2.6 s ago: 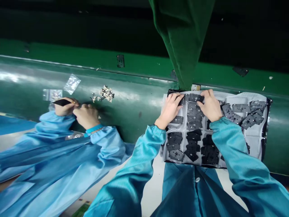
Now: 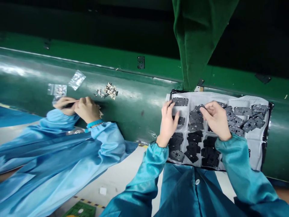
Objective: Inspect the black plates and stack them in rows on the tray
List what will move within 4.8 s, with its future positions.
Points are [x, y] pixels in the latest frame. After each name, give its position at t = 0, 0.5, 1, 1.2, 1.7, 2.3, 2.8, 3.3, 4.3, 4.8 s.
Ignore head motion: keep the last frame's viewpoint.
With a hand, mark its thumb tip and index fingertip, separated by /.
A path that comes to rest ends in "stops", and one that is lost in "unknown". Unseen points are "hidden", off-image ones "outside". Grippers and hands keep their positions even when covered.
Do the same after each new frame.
black plate: [200, 109] [190, 118] [180, 116] [179, 114] [179, 114] hidden hidden hidden hidden hidden
black plate: [197, 115] [197, 115] [197, 115] [197, 115] [202, 111] [197, 118] [170, 123] [167, 121] hidden hidden
black plate: hidden hidden hidden hidden [195, 118] [195, 118] [195, 118] [195, 118] [191, 124] [186, 118]
left hand: [179, 112]/[177, 104] [182, 114]/[184, 113] [174, 112]/[175, 108] [174, 106]/[177, 96] [176, 107]/[179, 99] [186, 112]/[192, 114] [177, 119]/[180, 117] [169, 121]/[171, 119] [187, 118]/[191, 117] [180, 115]/[187, 115]
right hand: [200, 109]/[203, 110] [196, 116]/[195, 112] [188, 115]/[186, 115] [184, 112]/[183, 110] [205, 117]/[206, 110] [202, 118]/[200, 116] [192, 118]/[189, 119] [195, 125]/[194, 123] [195, 121]/[199, 117] [194, 116]/[193, 115]

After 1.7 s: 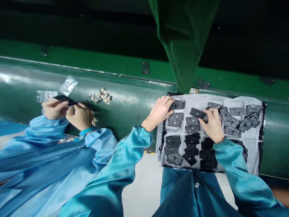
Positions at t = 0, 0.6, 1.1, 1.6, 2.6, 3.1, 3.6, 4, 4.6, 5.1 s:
black plate: [198, 113] [191, 123] [164, 129] [163, 126] hidden hidden hidden hidden hidden hidden
black plate: [192, 121] [192, 121] [192, 121] [192, 121] [188, 127] [183, 122] [174, 111] [177, 113] hidden hidden
black plate: [193, 128] [193, 128] [193, 128] [193, 128] [193, 128] [193, 128] [193, 128] [195, 126] [180, 121] [177, 124]
left hand: [173, 110]/[176, 101] [182, 115]/[188, 116] [173, 123]/[176, 121] [166, 124]/[168, 122] [183, 122]/[187, 120] [176, 118]/[183, 118] [172, 109]/[174, 107] [189, 130]/[190, 125] [171, 118]/[175, 116] [175, 127]/[178, 119]
right hand: [202, 118]/[203, 111] [198, 120]/[196, 118] [188, 121]/[185, 122] [192, 128]/[192, 126] [192, 124]/[195, 120] [191, 118]/[189, 117] [196, 130]/[196, 121] [193, 129]/[197, 128] [185, 115]/[183, 120] [197, 139]/[195, 138]

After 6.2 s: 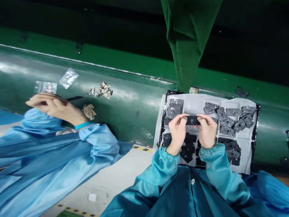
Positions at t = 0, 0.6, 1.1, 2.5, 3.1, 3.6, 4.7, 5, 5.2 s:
black plate: [192, 120] [198, 100] stops
black plate: [191, 138] [192, 136] [191, 139] [194, 103] stops
black plate: hidden hidden hidden [190, 137] [191, 136] [195, 130] [191, 107] stops
left hand: [185, 115]/[189, 115] [186, 139]/[190, 130] [187, 142]/[191, 135] [181, 104]/[181, 99] [188, 139]/[188, 132] [191, 128]/[192, 125] [181, 121]/[185, 117] [188, 114]/[192, 107] [191, 112]/[192, 108]
right hand: [199, 117]/[198, 116] [191, 137]/[191, 132] [199, 135]/[199, 131] [203, 106]/[203, 103] [194, 139]/[192, 134] [201, 130]/[199, 130] [202, 129]/[200, 130] [189, 151]/[189, 143] [189, 150]/[189, 145]

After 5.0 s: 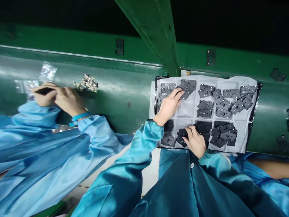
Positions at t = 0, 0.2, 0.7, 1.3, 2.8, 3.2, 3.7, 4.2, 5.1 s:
black plate: [183, 133] [183, 134] [184, 134] [182, 123] [185, 97] [188, 96] [188, 96] [188, 96] hidden
black plate: hidden hidden hidden hidden [182, 135] [184, 135] [185, 125] [186, 122] [186, 99]
left hand: [181, 100]/[185, 92] [184, 98]/[186, 93] [183, 98]/[188, 97] [180, 127]/[183, 116] [178, 93]/[182, 92] [176, 134]/[182, 132] [179, 126]/[182, 121] [178, 118]/[184, 116] [180, 140]/[185, 135]
right hand: [186, 137]/[186, 129] [186, 136]/[186, 131] [182, 137]/[185, 130] [181, 122]/[181, 122] [192, 94]/[192, 94] [188, 136]/[187, 131] [188, 127]/[189, 127] [192, 116]/[190, 117] [188, 145]/[189, 143]

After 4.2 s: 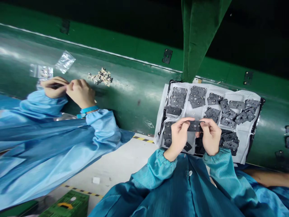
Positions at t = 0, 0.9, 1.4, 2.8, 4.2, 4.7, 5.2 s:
black plate: [194, 126] [194, 105] [194, 105] hidden hidden hidden hidden
black plate: [187, 146] [188, 147] [188, 147] [196, 108] [195, 106] hidden hidden
black plate: hidden hidden [210, 120] [210, 120] [195, 120] [196, 109] [197, 111]
left hand: [188, 122]/[194, 121] [183, 144]/[188, 140] [184, 144]/[185, 144] [191, 107]/[192, 103] [191, 117]/[193, 116] [191, 109]/[194, 105] [191, 109]/[199, 106]
right hand: [202, 121]/[200, 122] [190, 150]/[192, 148] [190, 150]/[191, 149] [216, 108]/[213, 106] [203, 118]/[200, 117] [211, 115]/[213, 111] [220, 113]/[221, 113]

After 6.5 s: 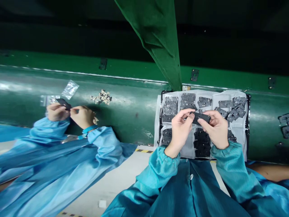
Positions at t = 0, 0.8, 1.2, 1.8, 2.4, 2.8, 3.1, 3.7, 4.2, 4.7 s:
black plate: [200, 118] [186, 135] [186, 128] [188, 119] hidden hidden hidden [188, 121] hidden hidden
black plate: hidden [204, 113] [204, 113] [205, 114] [199, 121] [191, 131] [187, 136] [180, 146] [186, 121] [188, 120]
black plate: hidden [204, 123] [204, 123] [204, 123] [204, 123] [204, 123] [204, 123] [204, 123] [205, 123] [209, 120]
left hand: [194, 113]/[194, 111] [181, 132]/[183, 132] [181, 124]/[182, 124] [185, 117]/[186, 117] [188, 121]/[191, 117] [159, 120]/[165, 111] unknown
right hand: [199, 119]/[203, 116] [192, 132]/[192, 132] [192, 124]/[193, 125] [207, 116]/[209, 112] [203, 124]/[205, 116] unknown

